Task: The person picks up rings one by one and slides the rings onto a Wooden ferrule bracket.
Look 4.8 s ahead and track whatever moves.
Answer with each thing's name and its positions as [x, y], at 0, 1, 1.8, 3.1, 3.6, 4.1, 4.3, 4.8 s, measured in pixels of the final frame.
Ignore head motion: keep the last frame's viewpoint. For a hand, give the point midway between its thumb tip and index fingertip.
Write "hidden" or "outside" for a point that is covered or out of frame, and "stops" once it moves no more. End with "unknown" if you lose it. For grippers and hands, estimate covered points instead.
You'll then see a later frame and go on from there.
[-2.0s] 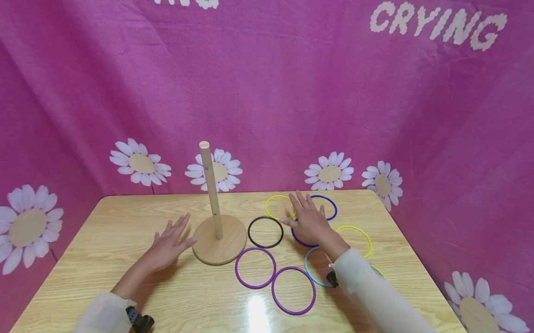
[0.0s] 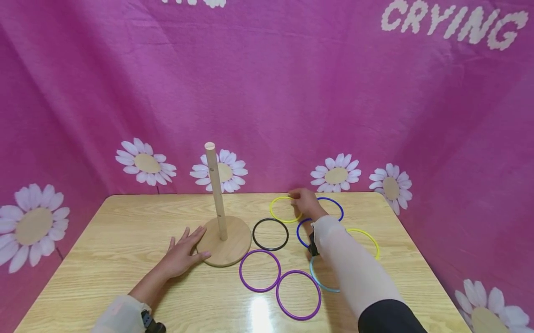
yellow plastic ring: [285, 209] [285, 208] [283, 204] [271, 190] [262, 176] [249, 154] [240, 148] [221, 161]
right hand: [292, 196] [294, 197] [293, 193] [282, 178] [273, 164] [262, 143] [256, 137] [238, 146]

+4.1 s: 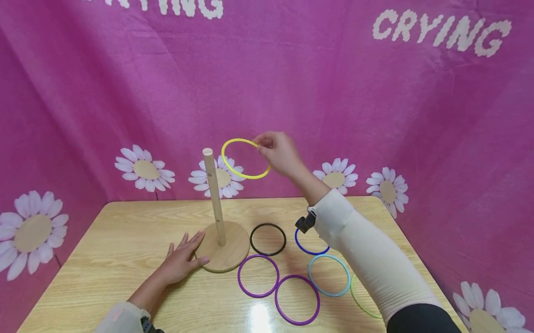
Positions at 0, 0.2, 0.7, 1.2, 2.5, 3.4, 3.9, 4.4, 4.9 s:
yellow plastic ring: [246, 158] [238, 152] [219, 165] [221, 187] [225, 232] [225, 241] stops
right hand: [260, 148] [253, 142] [236, 151] [237, 171] [242, 214] [239, 225] [239, 224] [249, 219] [268, 221]

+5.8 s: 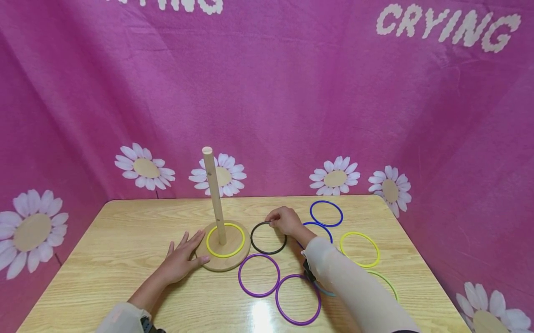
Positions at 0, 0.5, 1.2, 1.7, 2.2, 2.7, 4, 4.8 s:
black plastic ring: [269, 238] [269, 235] [258, 216] [247, 187] [238, 157] [222, 158] [223, 205] [225, 232]
right hand: [271, 221] [272, 218] [264, 200] [256, 173] [250, 145] [236, 145] [238, 189] [241, 215]

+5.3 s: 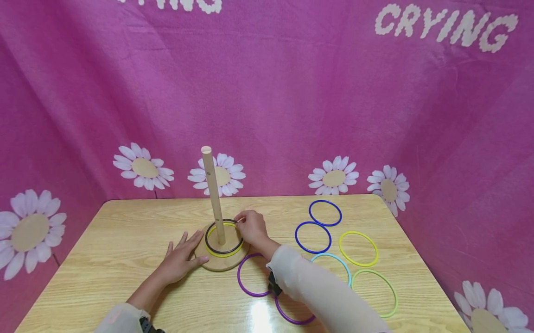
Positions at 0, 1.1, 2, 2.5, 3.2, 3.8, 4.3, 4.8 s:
right hand: [242, 220] [241, 222] [253, 233] [258, 247] stops

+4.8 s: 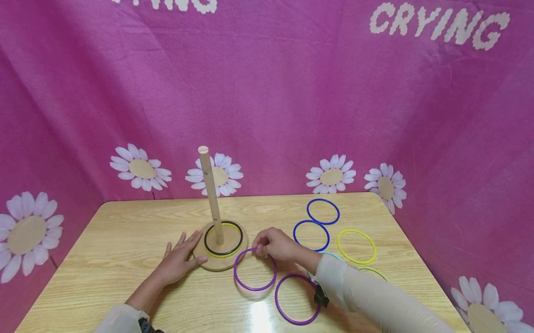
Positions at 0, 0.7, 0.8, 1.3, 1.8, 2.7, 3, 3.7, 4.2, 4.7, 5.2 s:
purple plastic ring: [255, 269] [245, 234] [242, 228] [234, 196] [225, 167] [216, 176] [218, 186] [220, 208] [222, 225] [223, 235] [224, 237]
right hand: [259, 248] [254, 214] [253, 207] [248, 178] [242, 150] [234, 160] [237, 171] [238, 194] [240, 210] [243, 221] [241, 224]

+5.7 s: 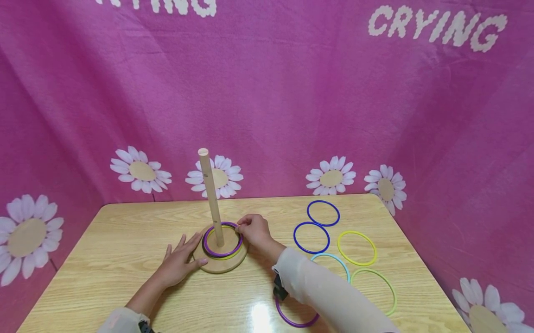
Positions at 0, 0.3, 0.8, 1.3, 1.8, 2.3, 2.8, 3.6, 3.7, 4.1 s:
purple plastic ring: [298, 302] [298, 302] [298, 302] [298, 302] [298, 302] [298, 302] [298, 302] [296, 300] [293, 300] [287, 299]
right hand: [241, 225] [244, 224] [250, 226] [257, 231] [268, 244] [280, 259] [286, 271] stops

